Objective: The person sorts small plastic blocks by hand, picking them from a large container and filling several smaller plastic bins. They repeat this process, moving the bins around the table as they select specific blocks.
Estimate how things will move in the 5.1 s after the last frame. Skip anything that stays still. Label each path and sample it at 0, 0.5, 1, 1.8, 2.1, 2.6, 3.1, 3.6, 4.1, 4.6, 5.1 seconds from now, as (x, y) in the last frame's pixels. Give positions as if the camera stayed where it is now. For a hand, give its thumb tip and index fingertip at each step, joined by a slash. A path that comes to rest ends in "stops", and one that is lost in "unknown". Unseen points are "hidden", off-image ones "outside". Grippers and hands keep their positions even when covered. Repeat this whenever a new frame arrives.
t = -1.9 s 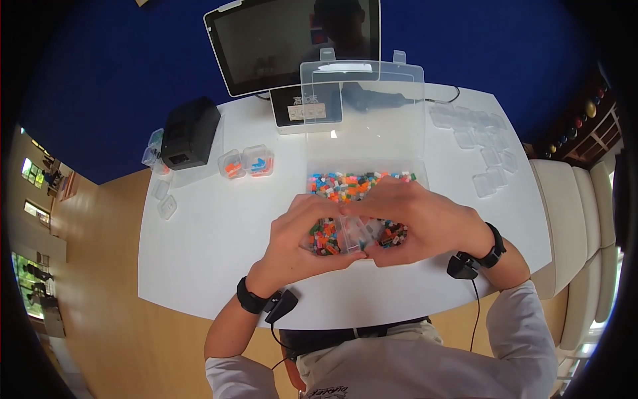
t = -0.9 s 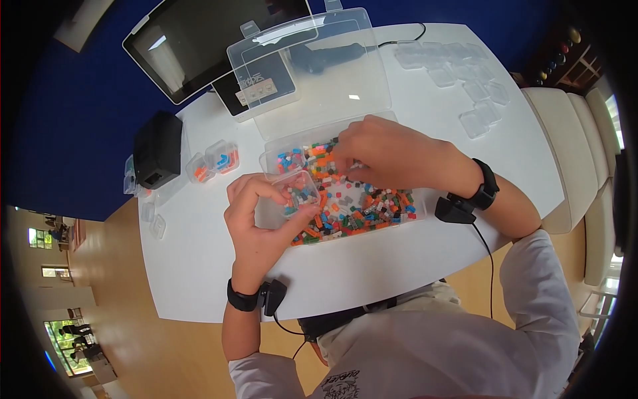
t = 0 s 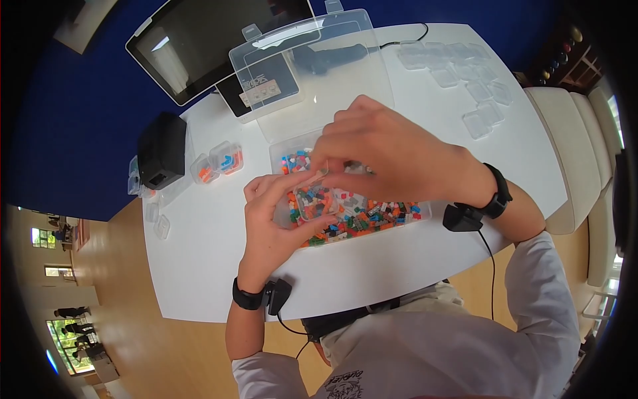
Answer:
right hand: (339, 182)/(338, 175) (388, 196)/(382, 189) (369, 176)/(364, 174) (377, 206)/(375, 206) (371, 200)/(365, 198) (377, 206)/(373, 209) (375, 189)/(366, 185) (386, 164)/(377, 153) (376, 161)/(376, 158) (400, 162)/(387, 161) (377, 175)/(370, 167)

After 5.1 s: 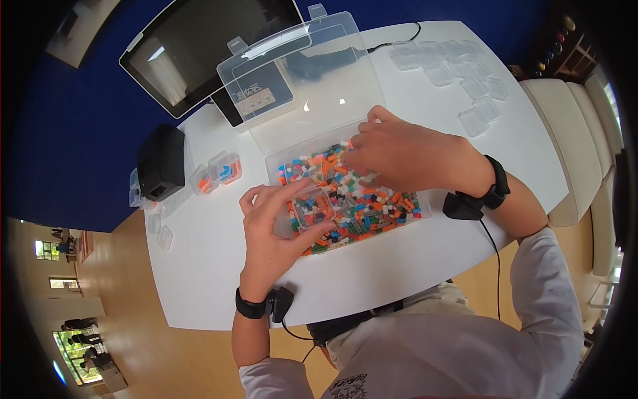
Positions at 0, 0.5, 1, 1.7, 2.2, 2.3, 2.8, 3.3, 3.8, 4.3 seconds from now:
right hand: (374, 179)/(367, 172) (369, 189)/(362, 188) (340, 201)/(338, 194) (405, 205)/(409, 195) (388, 193)/(392, 186) (387, 193)/(389, 185) (370, 206)/(368, 196) (363, 199)/(360, 189) (366, 196)/(370, 194) (370, 192)/(370, 191)

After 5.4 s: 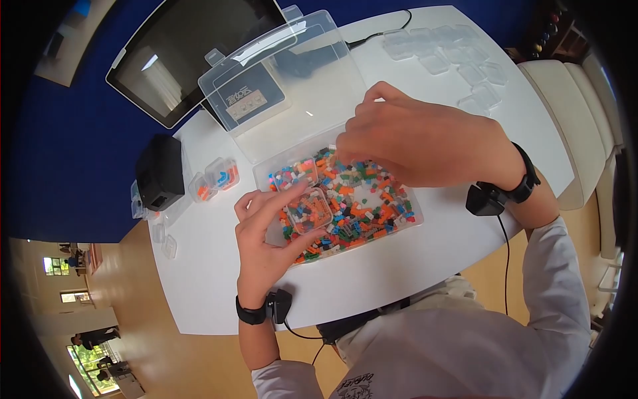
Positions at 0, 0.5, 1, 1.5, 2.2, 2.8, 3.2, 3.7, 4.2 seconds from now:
left hand: (321, 236)/(304, 188) (314, 233)/(292, 181) (317, 229)/(294, 179) (323, 232)/(305, 183) (320, 230)/(301, 180) (319, 230)/(299, 182) (316, 228)/(295, 182) (318, 229)/(298, 181) (318, 230)/(299, 179)
right hand: (384, 160)/(367, 161) (395, 175)/(398, 175) (388, 190)/(400, 192) (350, 217)/(349, 215) (360, 208)/(355, 209) (361, 206)/(355, 204) (322, 202)/(322, 189) (334, 186)/(337, 177) (376, 184)/(381, 185)

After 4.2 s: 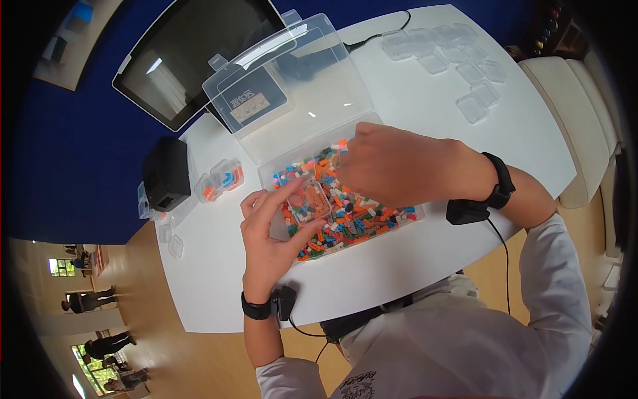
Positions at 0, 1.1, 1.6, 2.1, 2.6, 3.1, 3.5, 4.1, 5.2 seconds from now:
small clear plastic box with hinged lid: (308, 202) (308, 201) (308, 202) (300, 203) (287, 204) (283, 203) (225, 220) (221, 210) (221, 210)
small clear plastic box with hinged lid: (473, 109) (473, 109) (473, 109) (473, 109) (473, 109) (473, 109) hidden hidden (505, 110)
left hand: (319, 227)/(301, 179) (319, 226)/(301, 178) (320, 226)/(301, 179) (320, 220)/(269, 170) (293, 225)/(263, 198) (294, 220)/(265, 194) (230, 231)/(212, 224) (214, 230)/(204, 222) (265, 199)/(262, 201)
right hand: (375, 182)/(380, 183) (360, 217)/(362, 214) (350, 225)/(360, 218) (315, 189)/(314, 171) (309, 209)/(303, 190) (315, 204)/(295, 188) (392, 113)/(374, 89) (484, 136)/(453, 113) (501, 131)/(504, 102)

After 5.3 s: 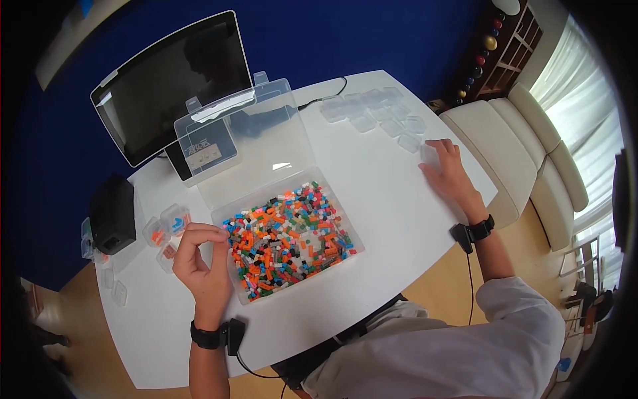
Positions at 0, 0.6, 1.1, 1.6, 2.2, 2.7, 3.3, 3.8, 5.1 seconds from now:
small clear plastic box with hinged lid: (430, 156) (402, 167) (401, 188) (242, 273) (248, 256) (268, 253) (253, 238) (250, 248) (244, 233)
left hand: (223, 239)/(221, 239) (252, 250)/(254, 248) (249, 246)/(250, 243) (233, 281)/(252, 226) (253, 263)/(228, 211) (281, 276)/(265, 244) (233, 236)/(232, 231) (233, 236)/(230, 226) (225, 228)/(226, 219)
right hand: (423, 168)/(426, 141) (395, 190)/(393, 159) (388, 185)/(397, 189) (228, 291)/(226, 264) (238, 264)/(237, 249) (256, 208)/(268, 200) (284, 229)/(283, 221) (267, 233)/(272, 229) (288, 246)/(275, 237)

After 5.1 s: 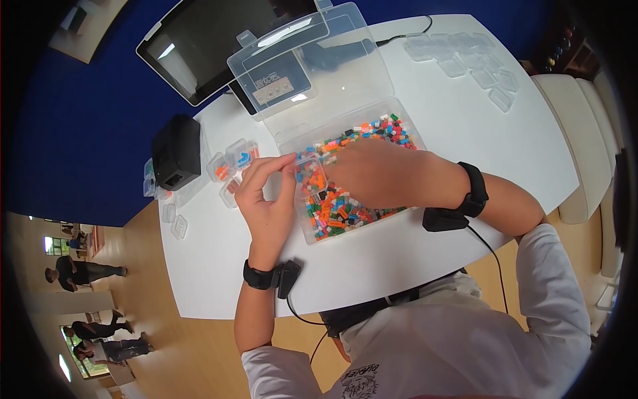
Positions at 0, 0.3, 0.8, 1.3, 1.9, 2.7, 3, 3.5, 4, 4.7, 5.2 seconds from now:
left hand: (291, 166)/(293, 157) (292, 167)/(293, 157) (292, 167)/(293, 154) (293, 168)/(294, 156) (294, 168)/(296, 158) (305, 171)/(308, 162) stops
right hand: (358, 192)/(345, 180) (344, 175)/(342, 173) (353, 199)/(356, 198) (350, 205)/(353, 201) (349, 199)/(345, 197) (349, 207)/(354, 208) (349, 208)/(355, 209) (348, 210)/(351, 211) (347, 211)/(342, 207) (346, 206)/(339, 201) (342, 202)/(341, 195)

